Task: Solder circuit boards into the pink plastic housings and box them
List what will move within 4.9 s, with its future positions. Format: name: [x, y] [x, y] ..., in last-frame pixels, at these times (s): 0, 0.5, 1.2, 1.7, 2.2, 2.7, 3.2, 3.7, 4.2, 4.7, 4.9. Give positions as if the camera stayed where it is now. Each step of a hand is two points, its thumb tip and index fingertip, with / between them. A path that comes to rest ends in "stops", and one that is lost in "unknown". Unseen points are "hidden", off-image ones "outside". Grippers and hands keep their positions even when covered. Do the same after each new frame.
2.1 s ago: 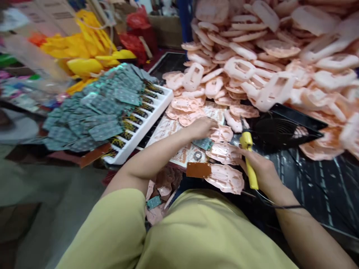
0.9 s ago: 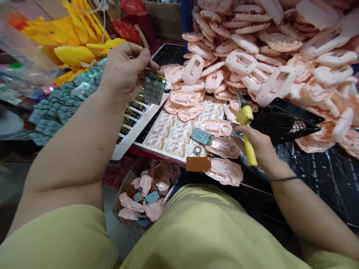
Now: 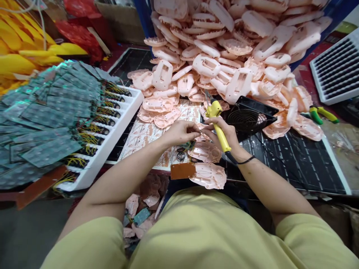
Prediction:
yellow soldering iron: [217, 123] [222, 126] [241, 143] [250, 142] [249, 146] [239, 150] [247, 153] [253, 162] [224, 173] [230, 170] [232, 167]
pink plastic housing: [205, 152] [205, 152] [205, 152] [205, 152] [205, 152] [205, 152] [205, 152] [205, 152] [205, 152] [212, 143] [214, 139]
pink plastic housing: [203, 134] [203, 134] [203, 134] [203, 134] [203, 134] [203, 134] [203, 134] [203, 134] [203, 134] [192, 131] [189, 129]
brown-backed circuit board: [183, 171] [183, 171] [183, 171] [183, 171] [183, 171] [183, 171] [183, 171] [183, 171] [183, 171] [189, 160] hidden
green circuit board: hidden hidden hidden hidden hidden hidden hidden hidden [180, 140] [192, 139] [198, 138]
left hand: [199, 135]/[199, 135] [195, 129]/[195, 130] [193, 129]/[194, 131] [194, 130]/[194, 131] [194, 128]/[195, 128] [196, 134]/[193, 134] [196, 135]/[193, 134] [191, 130]/[191, 121] [185, 150]/[184, 132] [190, 169]/[193, 142] [190, 157]/[193, 138]
right hand: [202, 131]/[205, 123] [209, 132]/[209, 128] [231, 144]/[234, 141] [236, 142]/[239, 138] [236, 147]/[240, 136] [228, 151]/[232, 148] [237, 153]/[242, 150] [237, 166]/[243, 146] [211, 186]/[212, 175] [212, 180]/[217, 168] [214, 178]/[220, 167]

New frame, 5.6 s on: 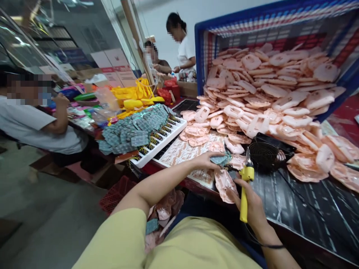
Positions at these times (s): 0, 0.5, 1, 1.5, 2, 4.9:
yellow soldering iron: [245, 188] [251, 190] [250, 190] [250, 187] [249, 186] [254, 115]
pink plastic housing: [225, 185] [220, 182] [196, 174] [127, 216] [134, 230] hidden
pink plastic housing: [216, 147] [213, 147] [208, 160] [163, 180] hidden hidden
green circuit board: [220, 160] [207, 158] [176, 159] [121, 201] hidden hidden
green circuit board: [218, 158] [218, 159] [191, 159] [146, 195] [149, 205] hidden
left hand: [220, 171]/[224, 156] [210, 169]/[213, 156] [180, 166]/[184, 156] [125, 209]/[135, 194] [144, 214]/[146, 204] unknown
right hand: [230, 191]/[234, 181] [235, 190]/[239, 182] [235, 191]/[238, 183] [235, 193]/[238, 185] [236, 194]/[237, 186] [249, 124]/[248, 119]

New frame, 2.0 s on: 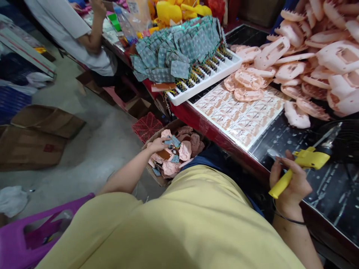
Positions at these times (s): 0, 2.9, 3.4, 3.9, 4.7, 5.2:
yellow soldering iron: [301, 164] outside outside outside outside outside
pink plastic housing: hidden hidden hidden hidden [285, 125] [306, 140]
right hand: [273, 165]/[282, 158] outside outside outside outside outside

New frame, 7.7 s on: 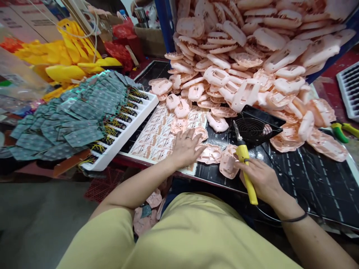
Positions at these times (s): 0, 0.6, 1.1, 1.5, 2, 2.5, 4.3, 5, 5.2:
yellow soldering iron: [246, 167] [244, 181] [232, 178] [225, 176] [231, 170] [227, 175] [301, 211] [269, 197] [285, 200]
pink plastic housing: [229, 161] [224, 171] [212, 173] [206, 174] [208, 174] [208, 174] [215, 168] stops
left hand: [201, 143]/[199, 132] [179, 129]/[178, 129] [199, 127]/[198, 122] [200, 146]/[196, 131] [129, 95]/[124, 95] [126, 74]/[125, 79] [208, 162]/[208, 165] stops
right hand: [240, 170]/[233, 165] [237, 182]/[230, 178] [219, 186]/[218, 175] [215, 182]/[212, 173] [221, 173]/[217, 169] [216, 184]/[213, 175] [279, 205]/[292, 186] [253, 197]/[259, 196] [263, 196]/[269, 197]

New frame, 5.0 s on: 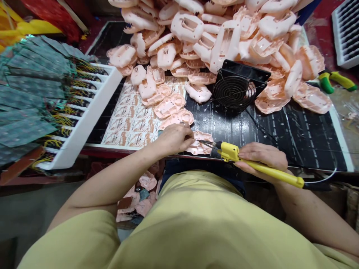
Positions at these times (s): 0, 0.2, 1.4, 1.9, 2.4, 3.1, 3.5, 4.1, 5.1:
yellow soldering iron: [250, 161] [265, 160] [248, 168] [236, 152] [228, 141] [196, 120] [200, 114] [204, 117] [230, 137]
pink plastic housing: [179, 119] [179, 119] [179, 119] [179, 119] [179, 119] [179, 125] [183, 124] [185, 123] [192, 123]
left hand: [191, 138]/[191, 141] [191, 138]/[191, 141] [191, 144]/[189, 145] [192, 145]/[191, 145] [92, 83]/[89, 78] [53, 68]/[58, 67] [91, 77]/[84, 81] [134, 76]/[137, 82] [182, 120]/[184, 121]
right hand: [235, 163]/[240, 161] [244, 161]/[250, 160] [233, 168]/[238, 168] unknown

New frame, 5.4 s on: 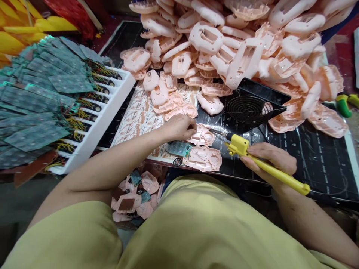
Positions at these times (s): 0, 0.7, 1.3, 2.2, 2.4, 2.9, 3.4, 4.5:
yellow soldering iron: [258, 159] [247, 164] [249, 165] [220, 134] [220, 133] [214, 123] [200, 116] [240, 139]
pink plastic housing: [182, 111] [182, 111] [182, 111] [182, 111] [182, 111] [182, 111] [186, 121] [201, 123]
green circuit board: hidden hidden hidden hidden [60, 86] [79, 84] hidden [166, 115]
left hand: [192, 131]/[193, 132] [194, 135]/[194, 135] [194, 136]/[194, 136] [187, 122]/[190, 121] [157, 102]/[161, 104] [93, 64]/[94, 70] [178, 110]/[177, 112] [192, 119]/[192, 120]
right hand: [238, 157]/[245, 156] [232, 164]/[239, 163] [235, 164]/[242, 163] [214, 141]/[208, 134] [214, 140]/[208, 133] [209, 133]/[200, 128] [198, 124]/[190, 117] [229, 141]/[232, 138]

